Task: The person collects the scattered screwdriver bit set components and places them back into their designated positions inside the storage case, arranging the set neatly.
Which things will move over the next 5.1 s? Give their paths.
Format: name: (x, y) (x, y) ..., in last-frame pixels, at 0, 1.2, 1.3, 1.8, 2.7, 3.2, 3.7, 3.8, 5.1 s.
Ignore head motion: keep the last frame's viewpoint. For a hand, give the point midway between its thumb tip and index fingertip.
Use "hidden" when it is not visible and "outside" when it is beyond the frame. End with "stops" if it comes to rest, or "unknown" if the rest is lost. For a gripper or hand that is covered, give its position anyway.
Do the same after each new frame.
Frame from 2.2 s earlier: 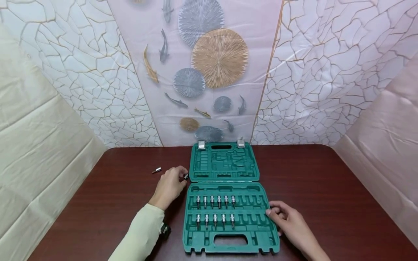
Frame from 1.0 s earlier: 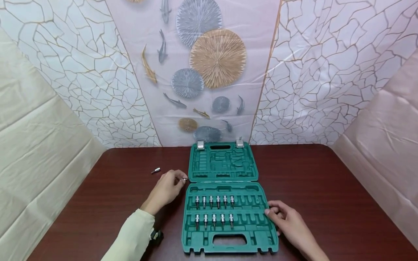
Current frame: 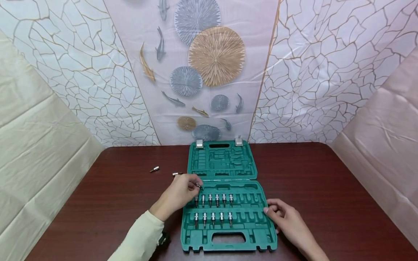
chrome screwdriver bit socket: (199, 187) (217, 189) (218, 189) (226, 193) (239, 198) stops
left hand: (205, 186) (224, 189) (225, 189) (234, 195) (241, 202) (237, 200) (235, 196) (231, 190) (182, 175)

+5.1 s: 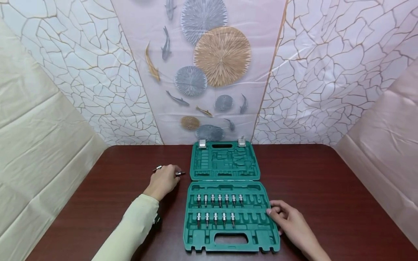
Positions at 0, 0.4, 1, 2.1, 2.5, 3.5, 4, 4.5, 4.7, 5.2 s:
chrome screwdriver bit socket: (180, 173) (180, 178) (181, 178) (182, 178) (192, 182) (213, 196) (225, 205) (235, 216) (238, 217) (242, 218)
left hand: (185, 175) (187, 179) (188, 180) (189, 180) (199, 183) (219, 196) (231, 205) (242, 213) (245, 215) (246, 218)

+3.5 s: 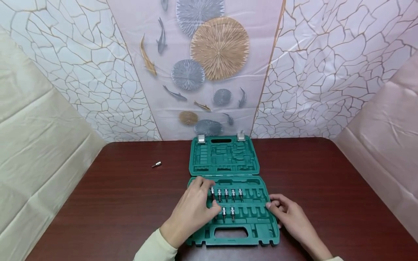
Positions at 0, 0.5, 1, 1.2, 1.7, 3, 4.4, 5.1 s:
chrome screwdriver bit socket: (212, 192) (224, 200) (235, 211) (237, 212) (242, 213) stops
chrome screwdriver bit socket: (157, 165) (157, 165) (157, 165) (157, 165) (157, 165) (157, 165) (157, 167) (161, 174)
left hand: (219, 192) (230, 200) (242, 208) (244, 210) (246, 213) (217, 184) (163, 169) (171, 175)

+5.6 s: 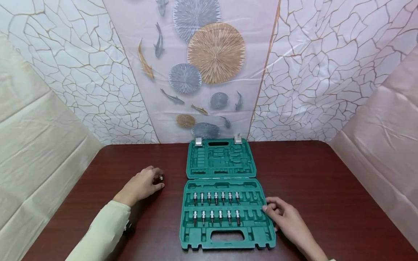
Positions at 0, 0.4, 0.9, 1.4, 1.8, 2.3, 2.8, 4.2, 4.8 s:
chrome screwdriver bit socket: (161, 178) (160, 179) (169, 176) (180, 180) (191, 185) (200, 190) (211, 197) hidden (240, 207)
left hand: (169, 179) (167, 180) (175, 179) (187, 183) (196, 187) (206, 191) (216, 198) (243, 203) (247, 206)

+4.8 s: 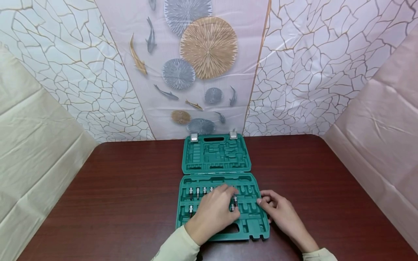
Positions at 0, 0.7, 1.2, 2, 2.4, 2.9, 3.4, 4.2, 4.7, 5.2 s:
chrome screwdriver bit socket: (235, 201) (241, 209) stops
left hand: (242, 200) (247, 208) (246, 210) (248, 212) (247, 208) (218, 179) (194, 168) (172, 149) (177, 149) (178, 153)
right hand: (260, 195) (260, 195) (260, 195) (260, 195) (259, 195) (260, 194) (266, 182) (265, 147) (265, 148) (266, 150)

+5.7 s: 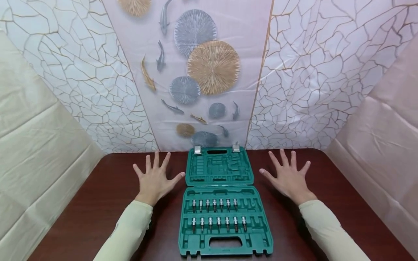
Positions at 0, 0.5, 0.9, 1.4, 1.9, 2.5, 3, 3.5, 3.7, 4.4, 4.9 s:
green plastic tool case: (223, 197) (223, 197) (223, 197) (223, 197) (223, 197) (222, 192) (221, 187) (219, 182) (218, 179) (217, 179) (217, 183)
right hand: (269, 160) (263, 158) (252, 160) (248, 164) (250, 163) (251, 155) (252, 148) (250, 145) (250, 143) (253, 148) (258, 156)

